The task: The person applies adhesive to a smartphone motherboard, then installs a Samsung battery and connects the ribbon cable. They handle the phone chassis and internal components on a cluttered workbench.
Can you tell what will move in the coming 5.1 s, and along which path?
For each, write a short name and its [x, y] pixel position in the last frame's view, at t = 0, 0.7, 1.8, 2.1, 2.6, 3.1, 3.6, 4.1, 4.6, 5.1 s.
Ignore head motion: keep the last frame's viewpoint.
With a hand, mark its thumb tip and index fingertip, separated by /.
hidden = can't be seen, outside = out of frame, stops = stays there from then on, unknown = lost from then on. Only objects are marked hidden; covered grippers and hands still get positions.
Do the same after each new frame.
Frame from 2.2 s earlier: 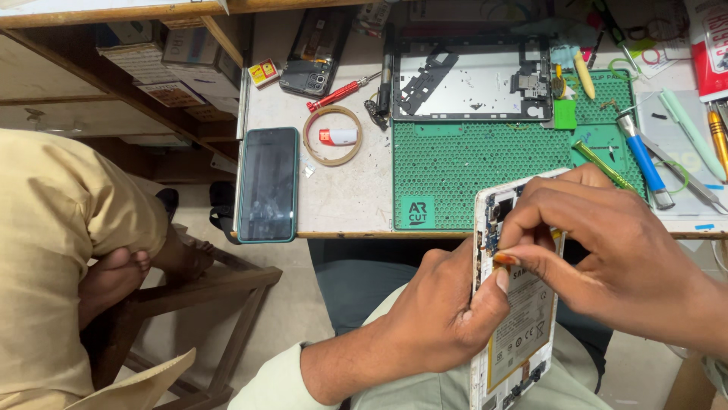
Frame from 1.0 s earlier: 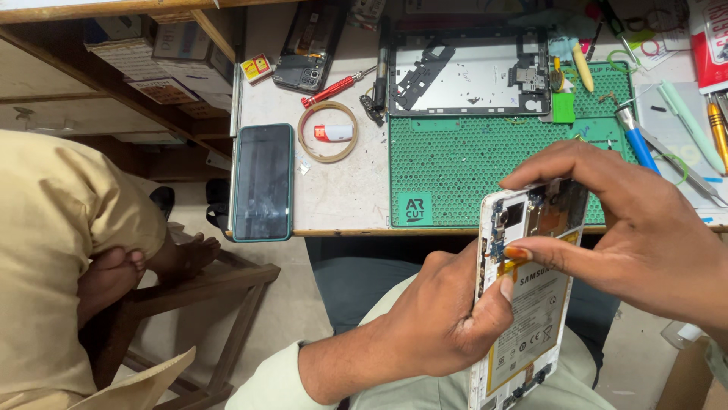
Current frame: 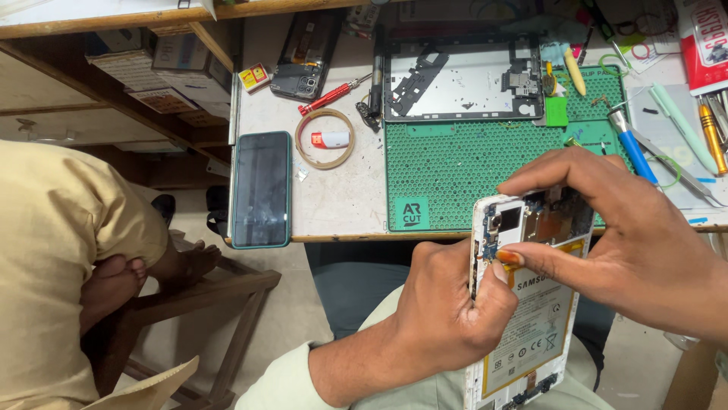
opened white Samsung tablet: [528, 307] [526, 309] [525, 310] [525, 310] [523, 312] [503, 289] [477, 236] [474, 229] [480, 217] [466, 170]
left hand: [504, 268]/[506, 271] [518, 294]/[515, 274] [505, 266]/[501, 270] [509, 266]/[505, 272] [514, 292]/[510, 272] [489, 310]/[497, 274] [489, 262]/[495, 233] [496, 254]/[492, 233] [492, 241]/[484, 207] [467, 202]/[459, 172]
right hand: [516, 258]/[516, 194] [523, 251]/[517, 200] [519, 254]/[492, 198] [523, 256]/[501, 202] [519, 251]/[493, 199] [477, 221]/[462, 163] [484, 232]/[444, 190] [478, 252]/[439, 204] [496, 243]/[471, 183] [574, 170]/[539, 151]

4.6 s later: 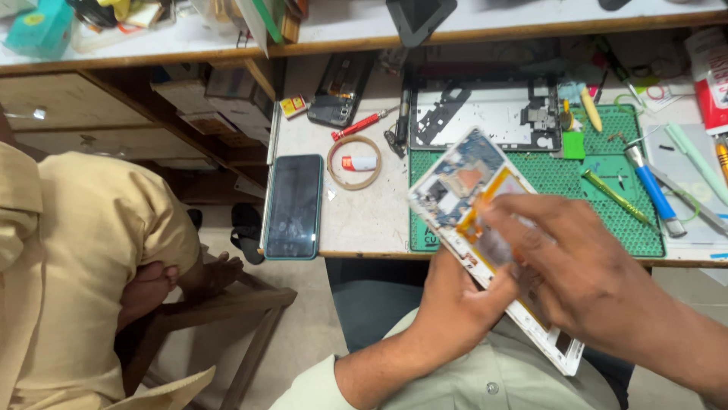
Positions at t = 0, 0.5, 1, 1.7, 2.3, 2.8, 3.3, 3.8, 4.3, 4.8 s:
opened white Samsung tablet: [500, 245] [486, 199] [537, 209] [515, 306] [499, 219] [502, 219] [477, 235] [465, 247] [460, 256] [502, 261]
left hand: [513, 268]/[505, 235] [487, 230]/[480, 201] [443, 227]/[452, 196] [449, 301]/[438, 259] [436, 215]/[418, 174] [416, 196]/[413, 183] [387, 180]/[387, 169] [391, 169]/[401, 160] [358, 161]/[373, 154] [405, 231]/[399, 226]
right hand: [516, 271]/[493, 211] [595, 204]/[559, 184] [599, 212]/[603, 177] [578, 315]/[581, 276] [549, 221]/[582, 164] [570, 209]/[581, 183] [543, 272]/[558, 251] [504, 291]/[516, 285] [526, 339]/[536, 325] [567, 303]/[577, 287]

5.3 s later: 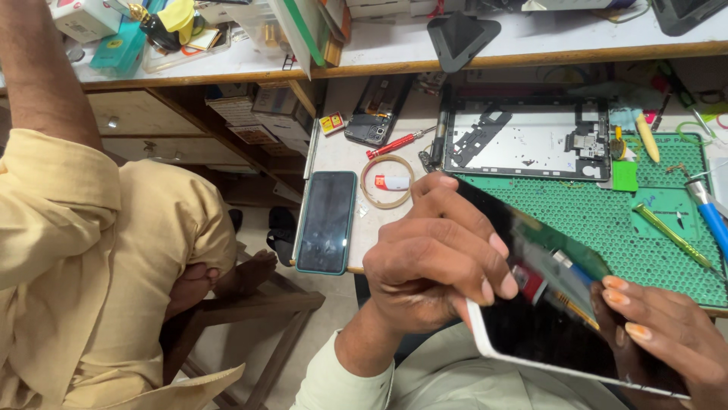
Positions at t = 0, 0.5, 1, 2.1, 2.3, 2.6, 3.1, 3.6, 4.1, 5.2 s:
opened white Samsung tablet: [563, 296] [586, 229] [531, 235] [528, 242] [531, 243] [532, 243] [538, 245] stops
left hand: [493, 307]/[481, 295] [485, 164]/[475, 157] [513, 212]/[485, 186] [522, 224]/[519, 199] [524, 213]/[524, 196] [521, 207]/[518, 183] [521, 210]/[517, 171] [532, 191]/[519, 176] [393, 283]/[393, 277] [388, 310]/[387, 294]
right hand: [605, 317]/[639, 311] [624, 252]/[647, 223] [577, 230]/[595, 205] [557, 260]/[607, 217] [560, 259]/[609, 218] [561, 261]/[606, 224] [567, 259]/[610, 229] [590, 254]/[614, 230] [591, 180]/[588, 145] [588, 175]/[583, 145]

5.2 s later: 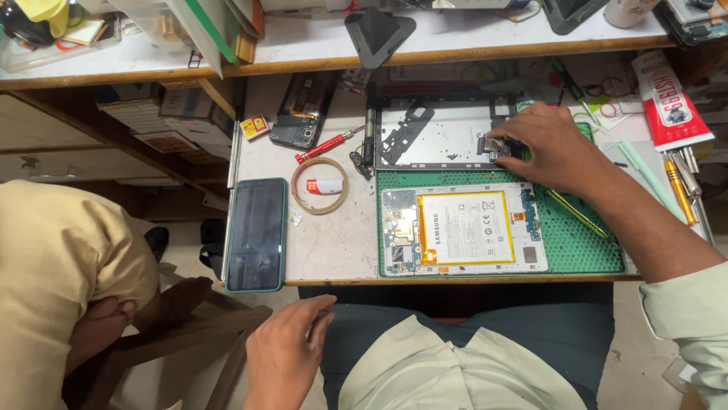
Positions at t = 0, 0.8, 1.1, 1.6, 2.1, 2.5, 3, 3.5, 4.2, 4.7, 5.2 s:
small black speaker module: [495, 145] [545, 98] [524, 107] [503, 136] [459, 273] [457, 343] [424, 276] [405, 256] [408, 258] stops
left hand: [328, 316]/[327, 300] [402, 287]/[393, 277] [383, 293]/[375, 287] [374, 274]/[368, 271] [462, 294]/[444, 274] [438, 340]/[443, 337] [387, 299]/[386, 288] [380, 293]/[381, 279] [398, 292]/[392, 263] [408, 298]/[396, 260] [412, 298]/[397, 264]
right hand: [501, 165]/[494, 137] [565, 101]/[549, 87] [527, 116]/[525, 110] [516, 127]/[508, 135] [484, 266]/[465, 263] [477, 358]/[456, 327] [451, 310]/[434, 270] [435, 283]/[420, 258] [431, 277]/[421, 252] [435, 282]/[426, 258] [436, 282]/[427, 262]

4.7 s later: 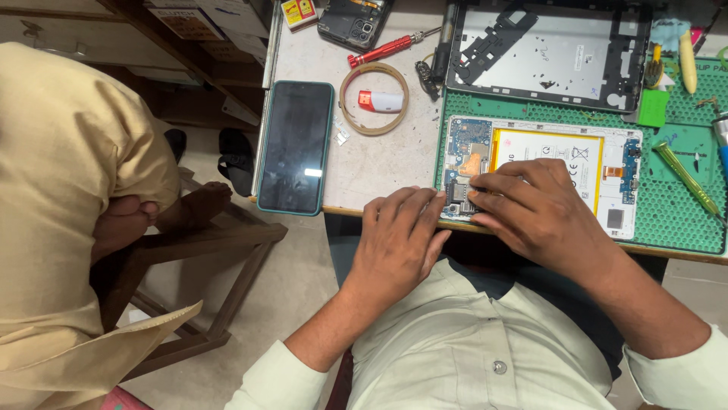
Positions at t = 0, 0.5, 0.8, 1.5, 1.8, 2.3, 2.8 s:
small black speaker module: [461, 196] [460, 197] [458, 197] [444, 173] stops
left hand: [445, 236]/[440, 194] [448, 237]/[439, 198] [451, 237]/[445, 196] [444, 215]/[434, 165] [425, 197]/[430, 162] [425, 193]/[436, 165] [432, 190]/[439, 165]
right hand: [477, 224]/[475, 196] [479, 224]/[474, 201] [479, 225]/[471, 199] [468, 203]/[458, 174] [450, 196]/[440, 156] [443, 195]/[432, 154] [447, 191]/[432, 158]

